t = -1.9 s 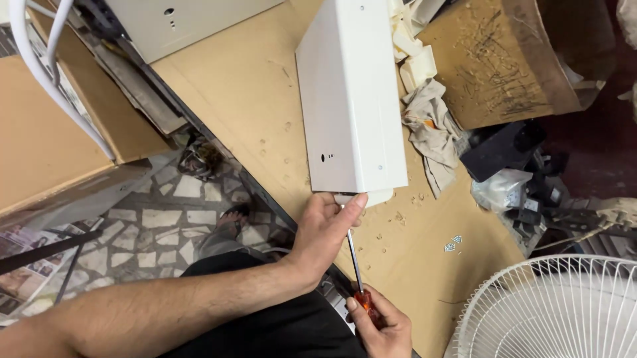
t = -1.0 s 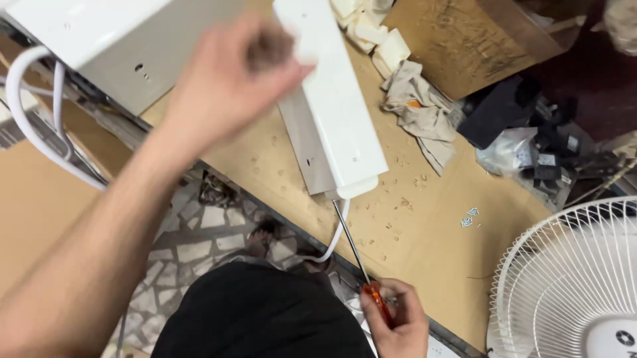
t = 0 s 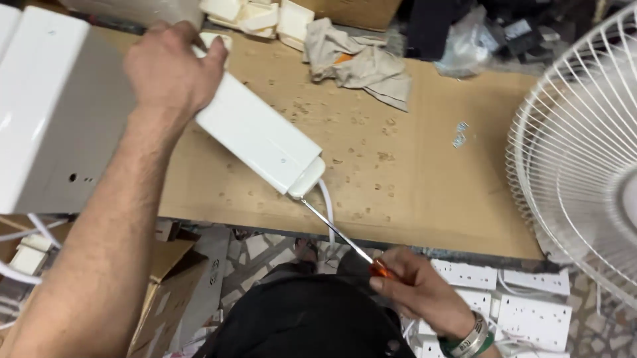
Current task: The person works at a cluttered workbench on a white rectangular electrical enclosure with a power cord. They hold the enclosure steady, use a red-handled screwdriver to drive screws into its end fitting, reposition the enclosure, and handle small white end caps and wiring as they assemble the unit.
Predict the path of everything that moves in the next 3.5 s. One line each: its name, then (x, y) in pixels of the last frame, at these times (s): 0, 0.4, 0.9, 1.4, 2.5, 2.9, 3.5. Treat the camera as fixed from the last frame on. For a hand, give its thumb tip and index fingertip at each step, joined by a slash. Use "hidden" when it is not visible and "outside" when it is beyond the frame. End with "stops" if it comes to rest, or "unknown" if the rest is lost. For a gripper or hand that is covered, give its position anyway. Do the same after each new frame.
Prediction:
white rectangular enclosure with power cord: (254, 131) (256, 128) (239, 134) (238, 129) (226, 129) (231, 128) (217, 126)
red-handled screwdriver: (366, 259) (367, 258) (352, 260) (354, 251) (358, 243) (356, 255) (360, 238)
left hand: (222, 46)/(194, 43) (219, 41)/(194, 39) (209, 48)/(186, 43) (201, 45)/(182, 38) (182, 45)/(170, 34) (186, 43)/(174, 35) (173, 45)/(161, 38)
right hand: (377, 277)/(381, 279) (386, 266)/(384, 270) (369, 270)/(366, 268) (376, 270)/(367, 265) (375, 269)/(374, 243) (371, 265)/(363, 253) (377, 261)/(383, 243)

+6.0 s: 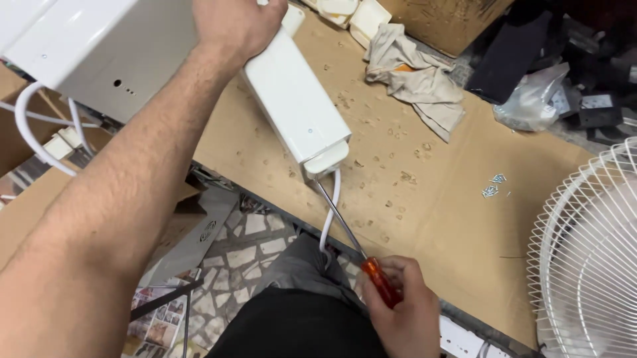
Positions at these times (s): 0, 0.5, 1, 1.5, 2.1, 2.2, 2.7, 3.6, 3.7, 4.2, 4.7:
red-handled screwdriver: (360, 251) (361, 251) (364, 250) (360, 247) (360, 245) (359, 248) (400, 249) (390, 251) (394, 246) (392, 245) (396, 251)
left hand: outside outside outside outside outside outside (278, 3)/outside (275, 12)/(268, 1) (273, 14)/(266, 2) (268, 14)/(262, 5) (272, 18)/(266, 11)
right hand: (358, 276)/(373, 266) (365, 271)/(380, 264) (373, 269)/(379, 254) (380, 267)/(376, 254) (365, 271)/(368, 262) (366, 270)/(373, 259) (398, 284)/(403, 272) (400, 275)/(392, 264) (399, 274)/(404, 255) (399, 273)/(410, 253) (402, 279)/(415, 266)

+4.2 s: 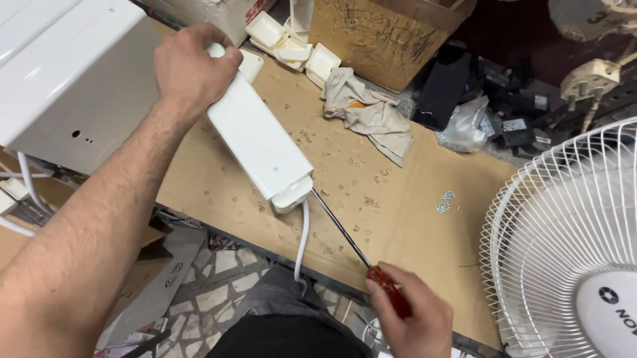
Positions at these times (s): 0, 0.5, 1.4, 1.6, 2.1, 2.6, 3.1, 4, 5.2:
white rectangular enclosure with power cord: (256, 135) (257, 136) (258, 138) (253, 138) (256, 141) (254, 136) (258, 138) (254, 143) (245, 149)
red-handled screwdriver: (361, 258) (364, 263) (362, 253) (365, 260) (370, 269) (367, 265) (373, 264) (359, 259) (343, 289)
left hand: (232, 53)/(226, 44) (237, 57)/(230, 50) (235, 58)/(226, 48) (233, 56)/(223, 49) (235, 63)/(227, 52) (233, 59)/(226, 52) (235, 62)/(227, 55) (228, 64)/(222, 57) (241, 74)/(232, 67)
right hand: (370, 283)/(378, 264) (372, 288)/(382, 275) (368, 280)/(381, 269) (376, 278)/(374, 276) (381, 293)/(380, 279) (384, 288)/(380, 278) (389, 290)/(385, 280) (367, 284)/(374, 265) (361, 304)/(354, 306)

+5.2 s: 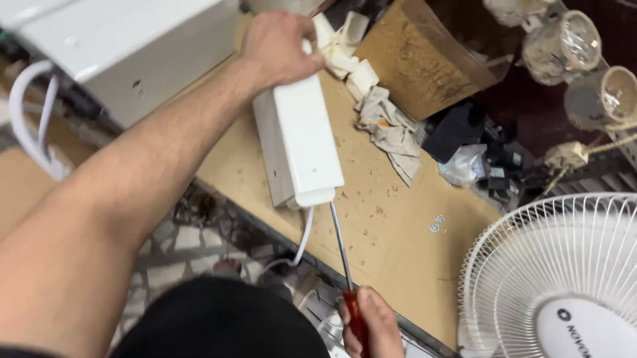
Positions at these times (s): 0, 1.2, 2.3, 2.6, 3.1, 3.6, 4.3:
white rectangular enclosure with power cord: (297, 131) (304, 132) (304, 134) (305, 135) (310, 133) (307, 133) (304, 134)
red-handled screwdriver: (348, 283) (357, 278) (324, 288) (326, 293) (323, 287) (327, 285) (314, 287)
left hand: (319, 61)/(309, 51) (323, 55)/(316, 45) (323, 58)/(314, 48) (321, 59)/(314, 50) (323, 57)/(316, 49) (324, 55)/(317, 46) (326, 54)/(319, 43)
right hand: (364, 300)/(355, 300) (355, 298)/(361, 290) (330, 314)/(326, 307) (332, 318)/(328, 311) (334, 302)/(318, 307) (321, 307)/(320, 300) (317, 311)/(311, 302)

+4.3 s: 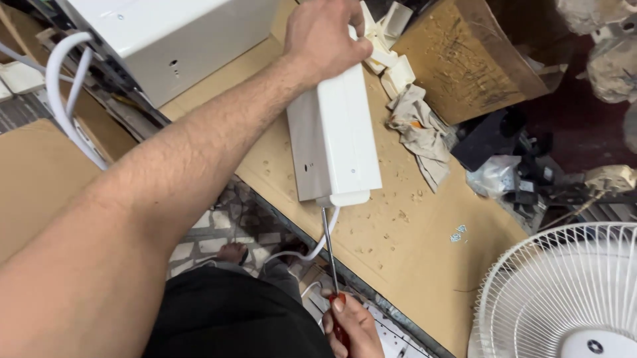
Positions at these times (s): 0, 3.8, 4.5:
white rectangular enclosure with power cord: (333, 127) (292, 86) (372, 119)
red-handled screwdriver: (334, 282) (457, 289) (512, 186)
left hand: (363, 45)/(355, 33) (305, 0)/outside (370, 21)/(365, 12)
right hand: (338, 306)/(331, 297) (408, 296)/(406, 295) (353, 201)/(404, 186)

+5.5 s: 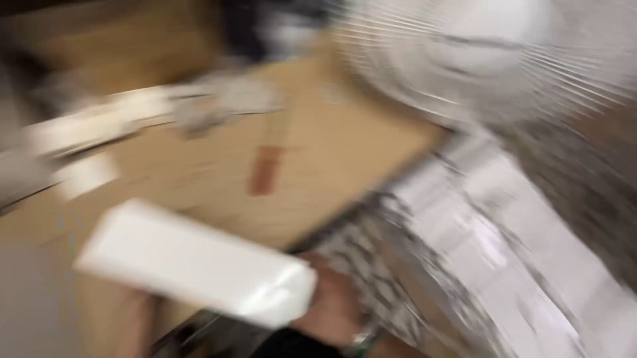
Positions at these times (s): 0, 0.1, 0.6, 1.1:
white rectangular enclosure with power cord: (194, 264) (174, 269) (369, 257) (443, 295)
left hand: (158, 202)/(189, 192) (230, 187)/(256, 185) (412, 254)/(418, 273) (424, 311)/(415, 327)
right hand: (280, 299)/(301, 260) (290, 290)/(316, 255) (414, 352)/(439, 311) outside

